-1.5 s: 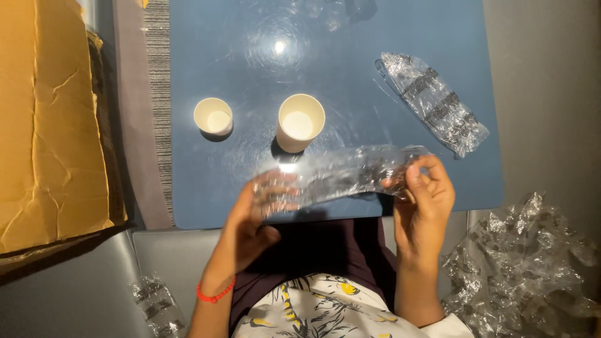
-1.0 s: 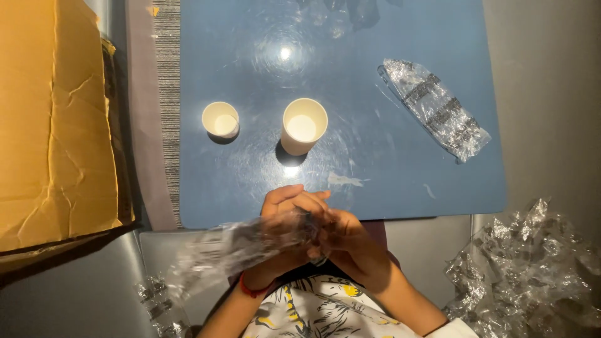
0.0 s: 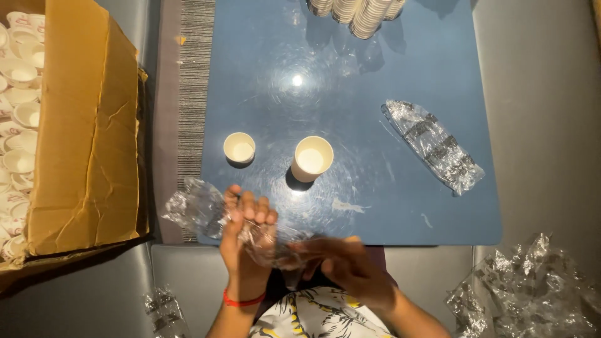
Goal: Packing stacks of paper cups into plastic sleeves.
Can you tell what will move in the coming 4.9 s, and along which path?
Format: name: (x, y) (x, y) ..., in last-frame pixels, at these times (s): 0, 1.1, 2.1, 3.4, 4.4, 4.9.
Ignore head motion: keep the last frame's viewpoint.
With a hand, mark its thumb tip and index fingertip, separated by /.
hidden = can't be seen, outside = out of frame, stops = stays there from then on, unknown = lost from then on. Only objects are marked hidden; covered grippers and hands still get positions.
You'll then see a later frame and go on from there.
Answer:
clear plastic sleeve: (235, 223) (224, 157) (285, 130) (314, 141) (306, 152) (305, 158)
tall stack of paper cups: (312, 159) (336, 241) (314, 209) (324, 171) (307, 163) (305, 159)
left hand: (239, 214)/(240, 189) (223, 154)/(246, 128) (302, 179)/(298, 148) (327, 220)/(323, 219) (299, 197)/(294, 193) (295, 198)/(292, 196)
right hand: (324, 261)/(296, 243) (352, 251)/(343, 245) (312, 233)/(323, 203) (334, 195)/(349, 191) (326, 186)/(327, 191) (321, 217)/(321, 220)

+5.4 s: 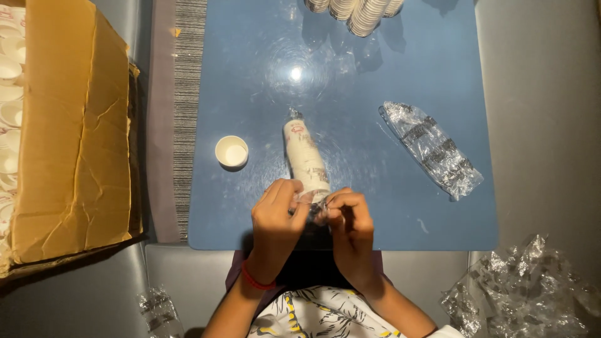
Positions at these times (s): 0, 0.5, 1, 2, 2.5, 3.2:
clear plastic sleeve: (306, 161) (327, 160) (363, 179) (328, 175) (320, 177) (356, 4)
tall stack of paper cups: (306, 160) (323, 155) (348, 177) (329, 176) (320, 176) (356, 0)
left hand: (304, 194)/(299, 189) (336, 222)/(334, 197) (331, 219)/(315, 194) (327, 203)/(330, 195) (321, 203)/(297, 179) (321, 195)/(313, 169)
right hand: (332, 212)/(330, 208) (343, 194)/(344, 180) (381, 178)/(377, 164) (336, 197)/(329, 192) (345, 182)/(347, 156) (342, 18)/outside

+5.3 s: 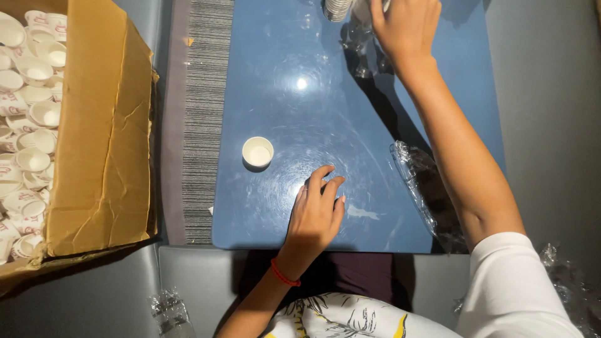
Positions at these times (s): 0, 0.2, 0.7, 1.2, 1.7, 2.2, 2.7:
tall stack of paper cups: (366, 11) (362, 26) stops
white paper cup: (257, 152) (257, 152) (253, 149) (325, 200) (362, 144) (337, 151) (337, 151)
white paper cup: hidden hidden hidden (316, 208) (301, 192) stops
clear plastic sleeve with black print: (427, 195) (427, 195) (427, 195) (427, 195) (427, 195) (427, 195) (432, 275)
left hand: (343, 199)/(341, 180) (344, 199)/(343, 181) (310, 202)/(302, 195) (339, 214)/(322, 172) (311, 192)/(300, 163) (307, 192)/(299, 165) (310, 195)/(302, 170)
right hand: (369, 1)/outside (364, 12)/outside (278, 152)/(272, 136) (342, 215)/(331, 209) (376, 163)/(365, 150) (411, 290)/(400, 288) (442, 298)/(440, 293)

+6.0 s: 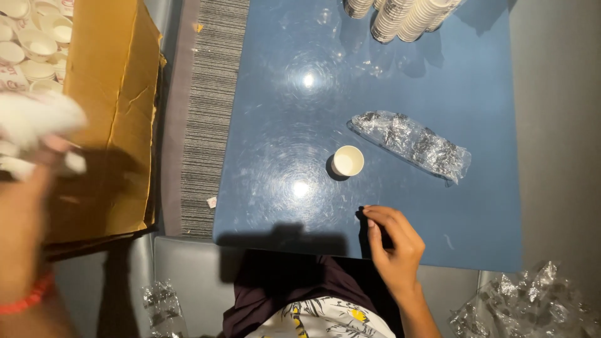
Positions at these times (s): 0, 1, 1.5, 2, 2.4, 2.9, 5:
paper cup with red print: hidden (374, 170) (346, 157) (346, 157) hidden hidden hidden
paper cup with red print: hidden (302, 192) (308, 195) (366, 147) (347, 160) hidden hidden
paper cup with red print: hidden (288, 195) (293, 197) (291, 195) (306, 205) (355, 156) hidden
handful of paper cups: (39, 127) (289, 207) (292, 209) (287, 209) (297, 221) (295, 220) hidden
left hand: (106, 205)/(95, 178) (292, 205)/(292, 180) (300, 210)/(297, 182) (292, 208)/(291, 180) (307, 220)/(306, 189) (281, 196)/(298, 182) (76, 184)/(67, 180)
right hand: (373, 219)/(368, 212) (393, 187)/(392, 182) (357, 190)/(357, 180) (381, 165)/(382, 160) (328, 233)/(327, 219) (359, 173)/(361, 158) (377, 216)/(375, 209)

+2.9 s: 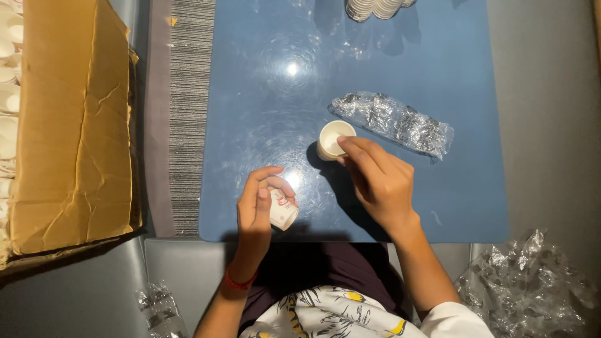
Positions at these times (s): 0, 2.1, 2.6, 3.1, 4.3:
left hand: (264, 185)/(282, 170) (53, 189)/(42, 186) unknown
right hand: (342, 156)/(343, 141) (364, 200)/(362, 192) (364, 201)/(361, 193) (365, 200)/(363, 194) (334, 203)/(339, 195)

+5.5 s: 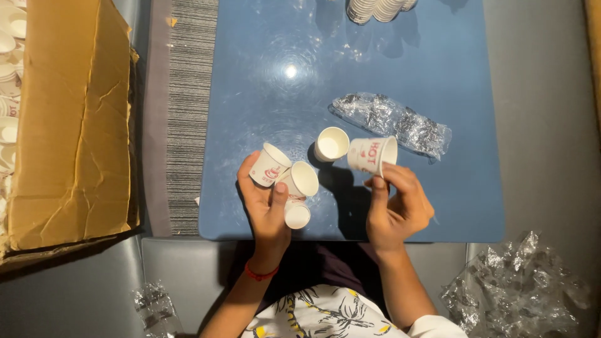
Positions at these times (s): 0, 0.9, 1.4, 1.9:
paper cup with red print: (372, 155) (332, 149) hidden hidden
paper cup with red print: (299, 180) (352, 160) (339, 147) (331, 148)
paper cup with red print: (269, 165) (274, 168) (279, 171) (356, 148)
handful of paper cups: (288, 190) (288, 198) (292, 201) (297, 222)
left hand: (281, 183)/(256, 154) (276, 183)/(267, 155) (275, 183)/(272, 157) (267, 185)/(287, 162)
right hand: (376, 174)/(377, 168) (357, 183)/(356, 173) (349, 172)/(346, 157) (367, 180)/(355, 159)

